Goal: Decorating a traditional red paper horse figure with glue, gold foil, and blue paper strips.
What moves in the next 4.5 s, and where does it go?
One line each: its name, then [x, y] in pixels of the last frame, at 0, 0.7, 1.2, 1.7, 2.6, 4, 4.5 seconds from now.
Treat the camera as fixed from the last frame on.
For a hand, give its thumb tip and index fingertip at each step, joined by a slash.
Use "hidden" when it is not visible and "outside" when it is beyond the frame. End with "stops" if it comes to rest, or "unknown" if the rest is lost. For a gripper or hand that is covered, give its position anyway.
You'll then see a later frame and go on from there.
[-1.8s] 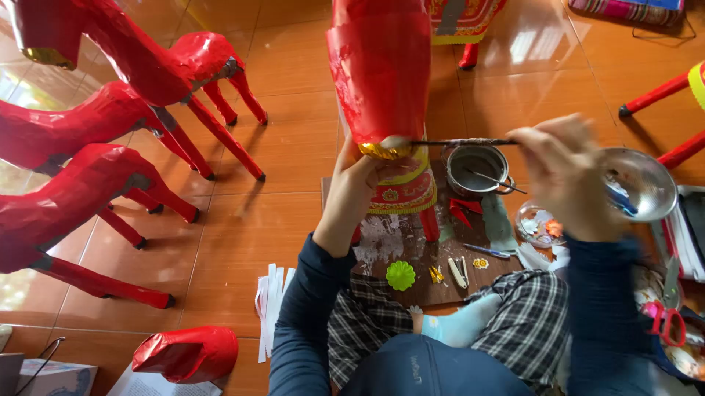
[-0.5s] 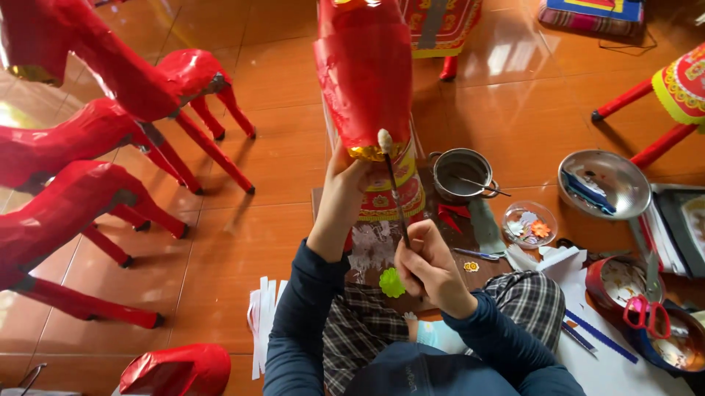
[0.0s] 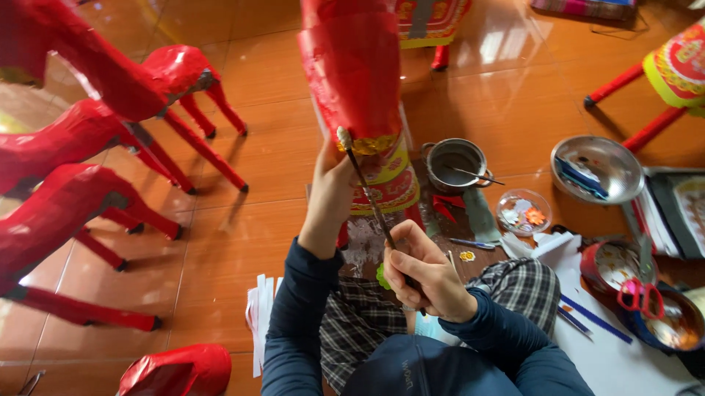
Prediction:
long glue brush: [374, 207] [397, 195] [462, 173] [445, 180] [402, 122] hidden hidden
left hand: [358, 149]/[354, 123] [345, 154]/[342, 130] [368, 143]/[363, 119] [304, 155]/[297, 130] [338, 161]/[319, 122] [352, 237]/[341, 229] [346, 237]/[336, 228]
right hand: [394, 251]/[388, 238] [422, 230]/[412, 225] [470, 179]/[463, 180] [458, 190]/[452, 187] [418, 143]/[413, 133] unknown

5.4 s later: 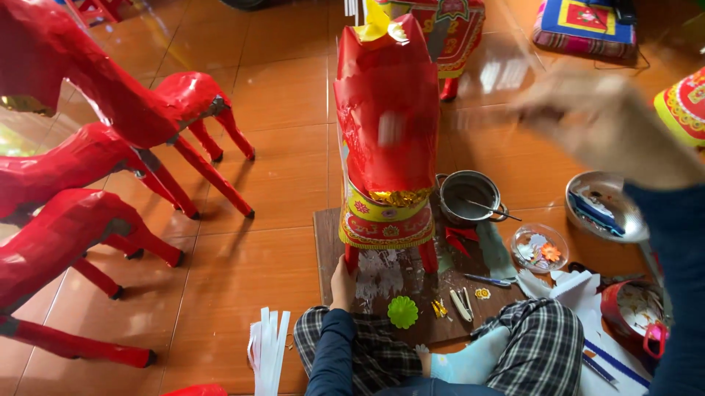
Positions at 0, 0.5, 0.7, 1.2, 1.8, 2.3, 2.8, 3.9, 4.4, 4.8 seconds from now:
long glue brush: [468, 118] [491, 97] [475, 118] [450, 100] [496, 88] [450, 84] [489, 146] [471, 209] [470, 223] [470, 223]
left hand: [357, 268]/[349, 253] [358, 267]/[348, 252] [358, 269]/[350, 253] [357, 270]/[348, 254] [357, 271]/[349, 256] [357, 271]/[349, 256] [357, 270]/[348, 255] [357, 291]/[354, 288] [376, 295]/[372, 294] [398, 306]/[397, 301]
right hand: [527, 132]/[512, 122] [533, 127]/[512, 117] [532, 128]/[506, 119] [533, 79]/[517, 78] [529, 98]/[542, 95] [511, 84]/[513, 98] [535, 148]/[523, 139] [473, 219]/[478, 204] [534, 267]/[534, 269] [524, 271]/[524, 267]

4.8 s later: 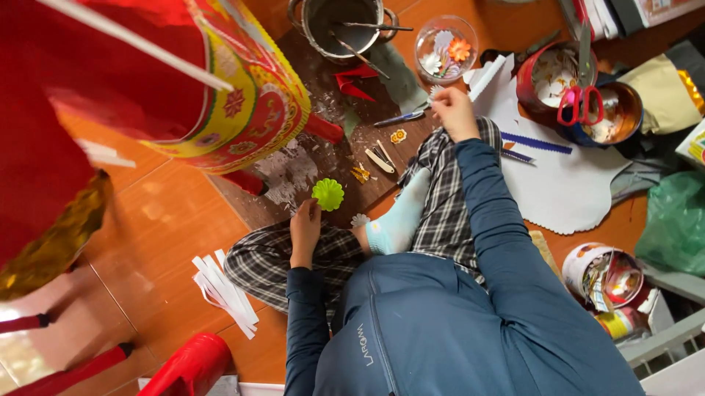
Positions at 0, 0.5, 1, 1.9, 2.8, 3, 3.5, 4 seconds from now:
blue zigzag-edged paper strip: [535, 143] [535, 143] [537, 160] [483, 107] [324, 200] [317, 170] [290, 173] [274, 185]
left hand: [318, 205]/[317, 199] [327, 203]/[324, 199] [329, 216]/[325, 209] [344, 210]/[344, 198] [254, 255]/[255, 247] [216, 274]/[214, 265] [138, 299]/[132, 291] [99, 314]/[82, 298]
right hand: [435, 104]/[433, 99] [466, 101]/[464, 98] [496, 146]/[492, 140] [456, 151]/[447, 144] [383, 181]/[377, 177] [422, 106]/[412, 98] [470, 71]/[468, 56] [495, 82]/[465, 81]

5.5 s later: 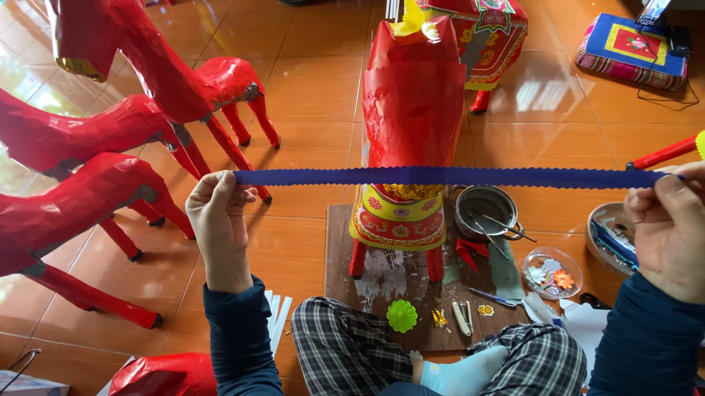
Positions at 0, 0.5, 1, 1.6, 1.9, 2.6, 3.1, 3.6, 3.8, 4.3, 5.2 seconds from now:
blue zigzag-edged paper strip: [441, 176] [441, 171] [423, 158] [421, 152] [423, 155] [407, 180] [426, 180] [421, 179] [415, 179] [407, 166] [398, 166]
left hand: [225, 176]/[228, 178] [280, 174]/[283, 171] [361, 129]/[359, 130] [373, 117]/[371, 116] [369, 115]/[367, 113] [368, 116]/[370, 118] [386, 123]/[387, 121] [384, 126]/[389, 125] [375, 128]/[382, 126] [350, 153]/[360, 133] [349, 149]/[358, 132]
right hand: [667, 180]/[677, 171] [609, 169]/[618, 165] [459, 120]/[458, 118] [430, 108]/[429, 110] [432, 111]/[435, 115] [461, 140]/[457, 134] [465, 144]/[460, 142] [451, 137]/[448, 139] [445, 133]/[444, 135] [445, 133]/[427, 111] [432, 143]/[421, 115]

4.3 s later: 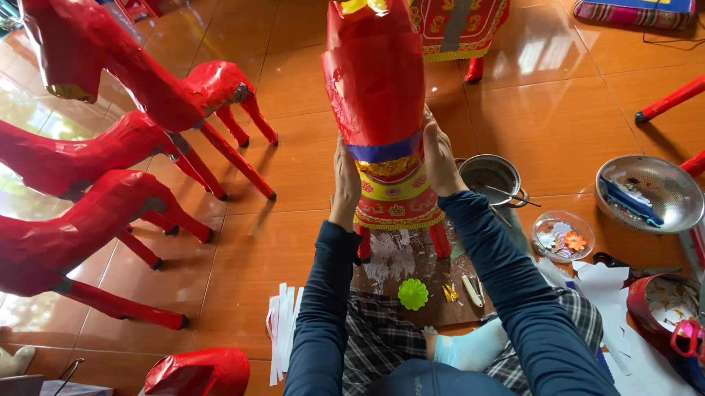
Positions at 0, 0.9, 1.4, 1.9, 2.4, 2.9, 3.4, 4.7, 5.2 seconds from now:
blue zigzag-edged paper strip: [386, 151] [378, 151] [366, 151] stops
white fringed paper strip: hidden hidden hidden hidden [292, 305] [294, 302] [415, 323] [425, 331] [426, 309]
left hand: [339, 144]/[348, 122] [338, 140]/[346, 120] [286, 189]/[293, 176] [276, 312]/[274, 313] [308, 294]/[302, 295] [296, 294]/[292, 286] [403, 336]/[412, 284] [426, 329]/[430, 317] [425, 309]/[424, 308]
right hand: [432, 110]/[413, 89] [421, 122]/[407, 94] [463, 204]/[465, 177] [567, 280]/[567, 279] [561, 277]/[563, 276] [555, 294]/[558, 292] [423, 333]/[411, 316] [434, 330]/[425, 322] [430, 318]/[431, 307]

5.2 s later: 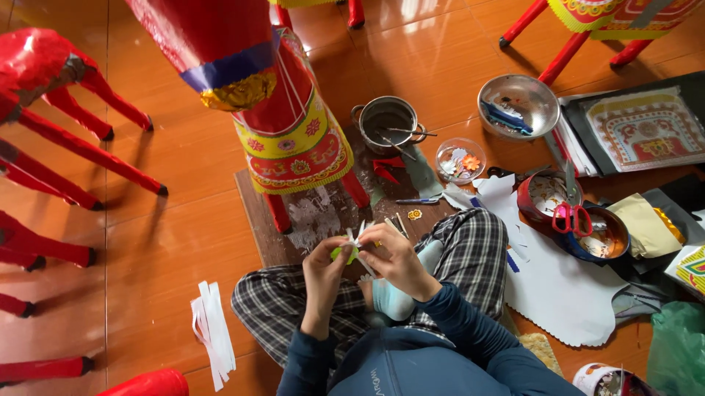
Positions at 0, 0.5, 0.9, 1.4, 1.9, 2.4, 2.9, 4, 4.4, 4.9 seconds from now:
white fringed paper strip: [352, 246] [353, 237] [346, 242] [348, 244] [346, 247] [362, 254] [360, 259] [358, 258] [359, 259] [283, 222]
white fringed paper strip: [368, 264] [398, 208] [394, 159] [370, 134] [380, 141] [385, 224] [423, 216] [371, 237] [371, 226] [365, 201]
left hand: [353, 247]/[351, 247] [342, 243]/[340, 242] [329, 243]/[327, 241] [331, 244]/[333, 241] [322, 239]/[324, 236] [360, 240]/[360, 231] [359, 254]/[360, 238] [352, 252]/[351, 236] [353, 257]/[355, 240] [281, 212]/[279, 202]
right hand: [358, 253]/[356, 243] [370, 220]/[371, 217] [385, 142]/[382, 136] [374, 135]/[373, 136] [379, 140]/[377, 140] [383, 223]/[380, 211] [374, 235]/[368, 234] [363, 251]/[353, 251] [371, 236]/[360, 235] [379, 210]/[361, 206]

